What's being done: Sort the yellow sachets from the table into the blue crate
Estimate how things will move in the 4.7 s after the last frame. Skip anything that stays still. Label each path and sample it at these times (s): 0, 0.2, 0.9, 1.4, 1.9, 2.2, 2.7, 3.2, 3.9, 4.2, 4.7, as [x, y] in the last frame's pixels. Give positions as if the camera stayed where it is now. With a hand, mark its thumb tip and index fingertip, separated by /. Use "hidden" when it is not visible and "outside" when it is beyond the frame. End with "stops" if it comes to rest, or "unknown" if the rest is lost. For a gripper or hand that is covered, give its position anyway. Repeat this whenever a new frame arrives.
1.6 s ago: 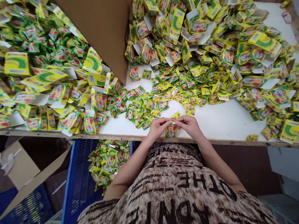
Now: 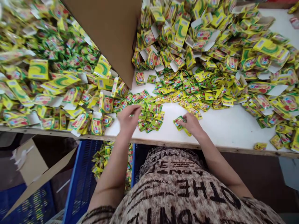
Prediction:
bunch of green and yellow sachets: [180, 123] [178, 124] [187, 120] [186, 122] [183, 128] [182, 128] hidden hidden hidden hidden hidden
small yellow-green carton: [178, 63] [178, 63] [181, 84] [181, 132] [180, 135] [180, 136] [181, 136] [180, 133] [180, 136] stops
left hand: [140, 109]/[140, 107] [163, 81]/[166, 80] [174, 81]/[174, 81] [178, 124]/[180, 125] [187, 135]/[185, 133] [184, 137]/[184, 133] [180, 131]/[184, 132] [179, 128]/[180, 124] [182, 133]/[181, 128] [182, 136]/[184, 131] [181, 137]/[187, 131]
right hand: [177, 121]/[183, 120] [177, 124]/[180, 124] [188, 121]/[188, 119] [183, 123]/[182, 120] [183, 127]/[181, 129] [183, 127]/[179, 127] [188, 133]/[186, 131] [183, 125]/[180, 124] [183, 130]/[183, 129] [185, 133]/[183, 132] [167, 118]/[162, 117]

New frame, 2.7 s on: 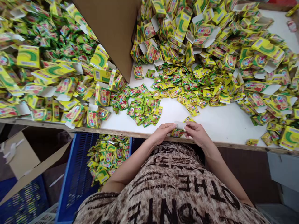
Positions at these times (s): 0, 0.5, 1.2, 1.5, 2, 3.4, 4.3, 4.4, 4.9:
bunch of yellow sachets: hidden hidden hidden hidden hidden [154, 102] [181, 102] stops
left hand: [177, 125]/[181, 127] [176, 123]/[177, 119] [179, 128]/[178, 123] [179, 131]/[181, 127] [178, 132]/[184, 126] [76, 137]/[68, 134] [169, 66]/[170, 66] [165, 57]/[166, 50] [173, 74]/[176, 70]
right hand: [185, 128]/[183, 126] [180, 120]/[177, 120] [181, 125]/[180, 124] [182, 128]/[180, 127] [165, 113]/[160, 112] [151, 103]/[153, 102] [180, 102]/[182, 100] stops

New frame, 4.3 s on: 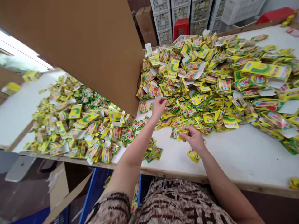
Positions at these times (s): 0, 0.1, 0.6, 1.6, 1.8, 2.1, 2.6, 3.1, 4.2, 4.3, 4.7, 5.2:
bunch of yellow sachets: [181, 133] [182, 133] [182, 132] [177, 151] [174, 157] hidden hidden hidden hidden hidden hidden hidden
small yellow-green carton: hidden hidden [176, 101] [174, 164] [174, 168] stops
left hand: [166, 101]/[167, 100] [163, 93]/[163, 88] [172, 104]/[175, 100] [181, 165]/[178, 157] [178, 165]/[178, 160] [178, 165]/[178, 159] [172, 161]/[174, 154] [172, 156]/[173, 152] [172, 166]/[174, 159] [173, 166]/[175, 158] [173, 161]/[174, 158] [173, 166]/[175, 156]
right hand: [179, 134]/[182, 130] [179, 134]/[181, 130] [180, 133]/[181, 129] [178, 154]/[175, 150] [174, 155]/[172, 156] [174, 158]/[173, 159] [175, 158]/[172, 151] [175, 158]/[176, 154] [178, 165]/[175, 159] stops

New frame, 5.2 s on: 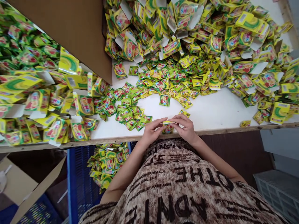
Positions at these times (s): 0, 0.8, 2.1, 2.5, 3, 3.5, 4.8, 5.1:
bunch of yellow sachets: hidden hidden hidden hidden hidden hidden [172, 101] [166, 104]
left hand: [166, 128]/[167, 119] [169, 127]/[168, 118] [171, 125]/[167, 121] [171, 125]/[168, 121] [171, 125]/[169, 121] [170, 121]/[169, 117] [113, 156]/[111, 156] [147, 121]/[148, 119]
right hand: [172, 124]/[168, 121] [170, 120]/[168, 120] [169, 118]/[168, 119] [169, 118]/[169, 119] [168, 118]/[167, 119] [170, 120]/[171, 116] [172, 104]/[170, 95] [167, 111]/[163, 102]

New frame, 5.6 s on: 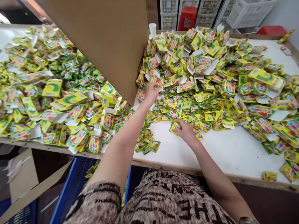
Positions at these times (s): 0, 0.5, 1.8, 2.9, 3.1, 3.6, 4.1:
bunch of yellow sachets: [176, 128] [188, 129] hidden hidden hidden hidden hidden
small yellow-green carton: [156, 83] [165, 105] [178, 159] [178, 160] [177, 159] [125, 187] hidden
yellow sachet: hidden hidden hidden hidden hidden [184, 142] [188, 148]
left hand: [158, 90]/[159, 87] [164, 107]/[162, 106] [177, 154]/[180, 152] [179, 156]/[179, 151] [180, 158]/[181, 152] [132, 181]/[136, 177] [108, 162]/[108, 164]
right hand: [175, 129]/[175, 122] [184, 130]/[185, 125] [184, 152]/[183, 149] [180, 156]/[180, 152] [183, 155]/[181, 154] [184, 144]/[185, 139] [151, 145]/[151, 139]

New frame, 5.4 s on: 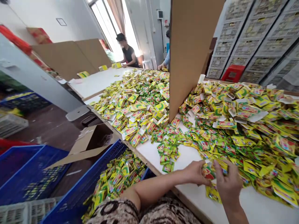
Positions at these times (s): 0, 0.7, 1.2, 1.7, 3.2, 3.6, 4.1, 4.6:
bunch of yellow-green sachets: [221, 167] [206, 179] [202, 178] [203, 180] hidden hidden hidden hidden
small yellow-green carton: [209, 171] [202, 184] [199, 185] [202, 187] [201, 193] [201, 193] [202, 193] [201, 196]
left hand: [212, 187]/[207, 171] [211, 203]/[203, 182] [204, 198]/[207, 192] [205, 197]/[207, 191] [204, 180]/[204, 179] [206, 183]/[206, 180] [204, 185]/[207, 184] [204, 197]/[207, 191]
right hand: [217, 165]/[223, 162] [202, 176]/[202, 178] [203, 181]/[203, 180] [205, 185]/[203, 179] [209, 184]/[207, 183] [209, 186]/[207, 183] [209, 187]/[207, 187] [208, 196]/[205, 193]

